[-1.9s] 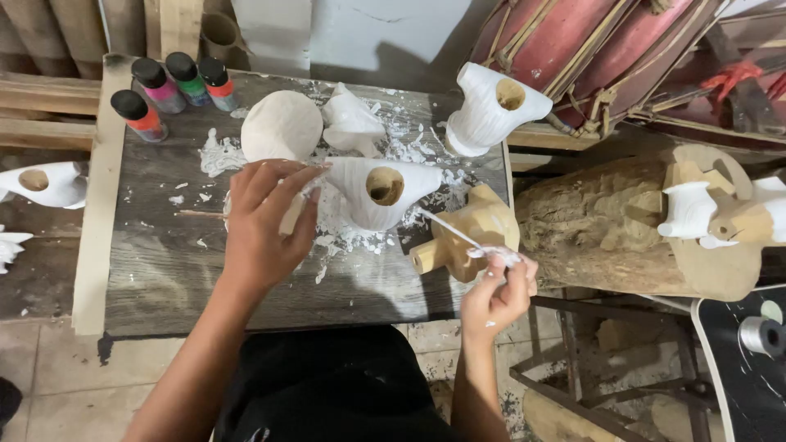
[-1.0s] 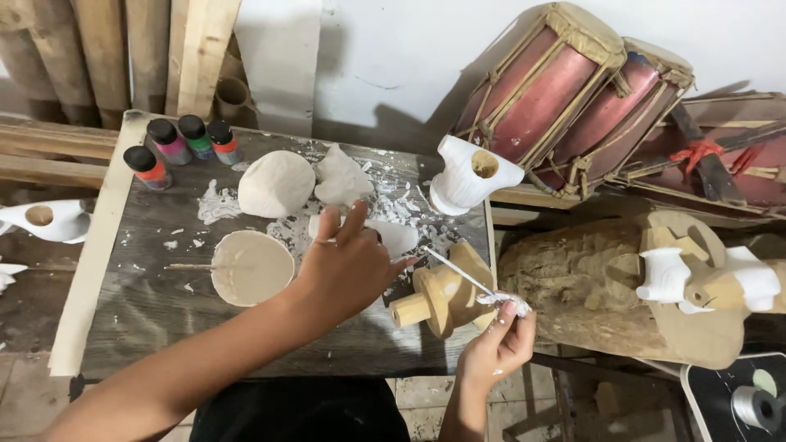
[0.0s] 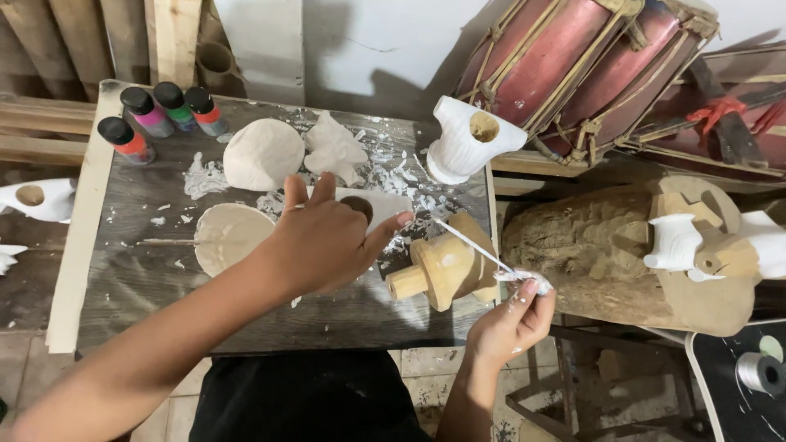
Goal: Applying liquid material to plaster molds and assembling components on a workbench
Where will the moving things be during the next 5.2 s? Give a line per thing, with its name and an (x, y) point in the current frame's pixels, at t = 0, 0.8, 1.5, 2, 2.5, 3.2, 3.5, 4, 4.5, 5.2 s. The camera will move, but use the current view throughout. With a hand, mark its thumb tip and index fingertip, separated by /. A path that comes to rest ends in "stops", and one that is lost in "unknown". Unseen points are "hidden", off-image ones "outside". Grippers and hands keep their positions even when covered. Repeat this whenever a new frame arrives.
white-coated wooden puppet torso: (368, 210) (367, 209) (355, 227) (349, 225) (346, 227) (349, 224) (355, 213) (352, 224) (352, 227) (350, 213)
thin white-stained paintbrush: (484, 253) (456, 255) (493, 274) (465, 278) (433, 284) (454, 282) (463, 284) (457, 293) (416, 280) (396, 271)
left hand: (403, 223)/(339, 260) (397, 217)/(327, 270) (383, 202)/(336, 242) (374, 204)/(304, 211) (379, 207)/(319, 213) (399, 201)/(331, 228) (388, 177)/(321, 210) (394, 217)/(321, 198) (395, 216)/(314, 198) (271, 205)/(281, 204)
right hand: (537, 286)/(518, 292) (504, 281)/(489, 272) (546, 310)/(528, 320) (513, 308)/(501, 301) (475, 303)/(460, 301) (495, 305)/(478, 294) (508, 315)/(495, 308) (501, 322)/(489, 318) (450, 308)/(443, 300) (422, 290)/(411, 288)

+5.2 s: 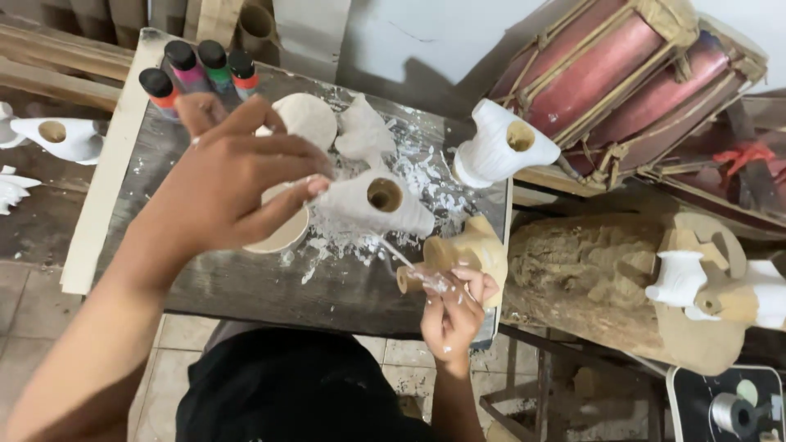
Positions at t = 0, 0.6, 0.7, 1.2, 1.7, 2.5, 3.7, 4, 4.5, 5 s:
thin white-stained paintbrush: (411, 266) (400, 267) (394, 269) (383, 270) (380, 267) (365, 266) (392, 284) (419, 272) (415, 283) (413, 271)
left hand: (318, 188)/(322, 187) (293, 199)/(287, 176) (294, 205)/(286, 180) (290, 228)/(286, 204) (302, 224)/(293, 204) (296, 228)/(289, 219) (286, 239)/(283, 227) (294, 245)/(294, 226) (308, 253)/(310, 236) (307, 252)/(309, 236)
right hand: (434, 288)/(424, 285) (421, 286)/(413, 278) (412, 284)/(399, 274) (393, 288)/(399, 297) (403, 288)/(380, 287) (383, 296)/(366, 284) (402, 306)/(394, 299) (434, 296)/(423, 295) (434, 316)/(430, 311) (432, 295)/(426, 290)

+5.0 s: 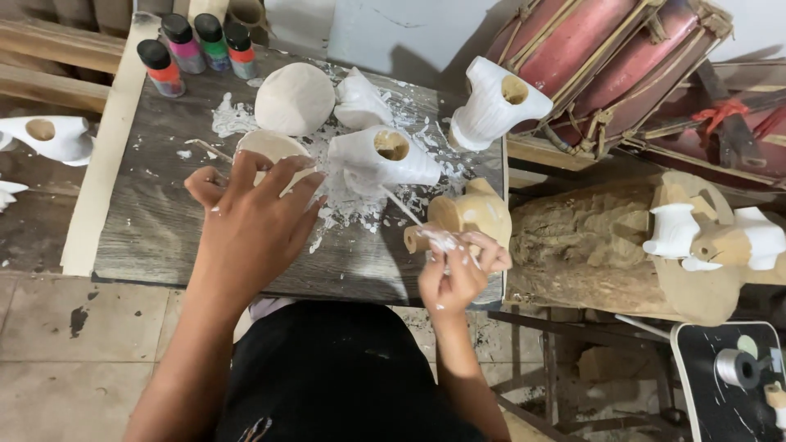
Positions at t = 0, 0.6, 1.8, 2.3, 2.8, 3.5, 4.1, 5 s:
thin white-stained paintbrush: (420, 225) (418, 229) (304, 187) (368, 224) (415, 201) (412, 209) (412, 210) (435, 220)
left hand: (315, 200)/(317, 182) (312, 209)/(318, 183) (258, 227)/(261, 156) (271, 239)/(270, 155) (307, 240)/(288, 161) (321, 230)/(298, 158) (316, 240)/(308, 154) (327, 231)/(296, 150)
right hand: (441, 245)/(434, 243) (436, 246)/(434, 243) (271, 186)/(278, 191) (410, 250)/(396, 245) (467, 231)/(456, 225) (450, 228)/(437, 218) (449, 229)/(431, 220) (472, 242)/(463, 236)

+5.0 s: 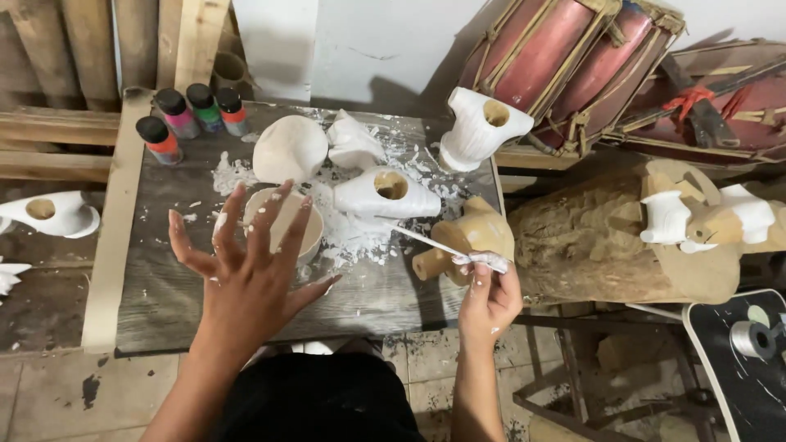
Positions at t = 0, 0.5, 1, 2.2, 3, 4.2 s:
thin white-stained paintbrush: (446, 248) (440, 243) (431, 249) (428, 244) (407, 256) (381, 267)
left hand: (347, 276)/(308, 205) (338, 284)/(308, 213) (328, 282)/(309, 208) (338, 258)/(305, 202) (329, 259)/(308, 203) (324, 274)/(300, 215)
right hand: (485, 264)/(475, 259) (480, 264)/(467, 254) (457, 264)/(448, 256) (455, 253)/(447, 252) (436, 277)/(431, 273) (392, 298)/(392, 294)

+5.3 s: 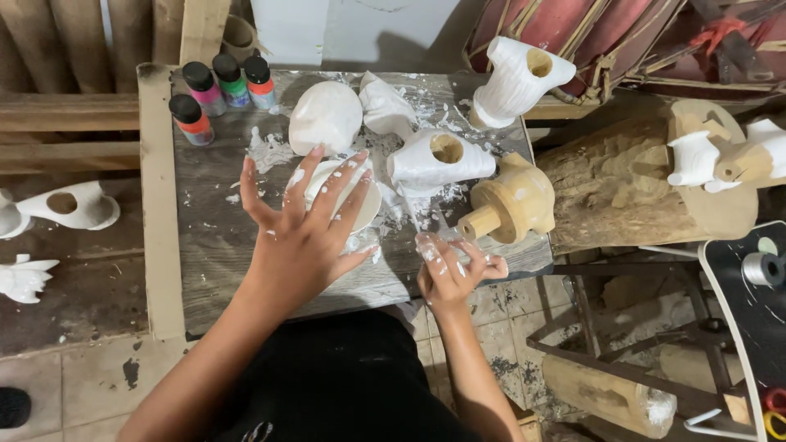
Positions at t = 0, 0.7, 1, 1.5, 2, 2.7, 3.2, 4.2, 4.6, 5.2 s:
thin white-stained paintbrush: (420, 235) (430, 236) (434, 237) (434, 242) (433, 239) (420, 231) (428, 237) (418, 231) (366, 216) (438, 216)
left hand: (375, 248)/(365, 180) (370, 247)/(368, 178) (370, 247)/(367, 176) (371, 250)/(364, 180) (382, 242)/(376, 182) (382, 247)/(377, 185) (382, 241)/(377, 184) (403, 248)/(371, 173) (370, 231)/(339, 185) (397, 250)/(365, 184)
right hand: (439, 254)/(428, 243) (445, 252)/(438, 250) (461, 271)/(443, 250) (455, 277)/(447, 271) (453, 271)/(435, 256) (432, 257)/(421, 238) (447, 257)/(435, 246) (444, 243)/(433, 232) (355, 227)/(356, 229) (479, 226)/(466, 216)

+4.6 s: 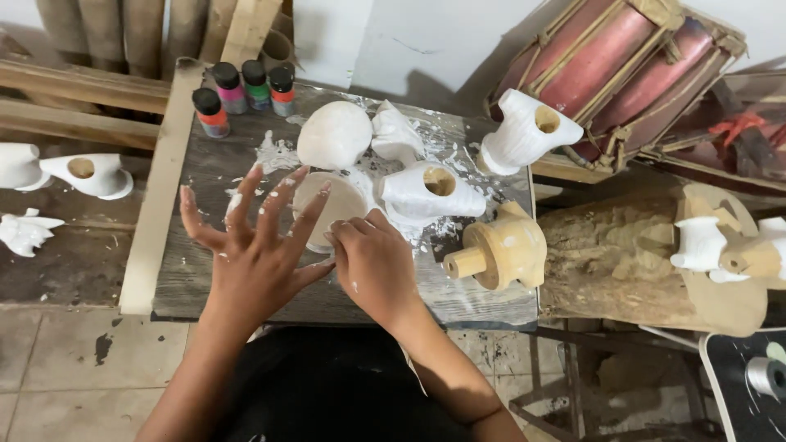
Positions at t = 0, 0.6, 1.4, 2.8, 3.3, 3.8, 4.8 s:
thin white-stained paintbrush: (348, 230) (417, 243) (479, 246) (462, 250) (455, 255) (472, 248) (471, 249)
left hand: (345, 244)/(324, 192) (370, 268)/(349, 197) (408, 262)/(397, 197) (423, 252)/(431, 191) (416, 255)/(431, 195) (420, 258)/(433, 195) (420, 253)/(435, 190)
right hand: (334, 237)/(335, 240) (456, 260)/(445, 249) (515, 267)/(505, 269) (482, 263)/(476, 260) (473, 271)/(467, 265) (492, 266)/(487, 273) (489, 266)/(482, 263)

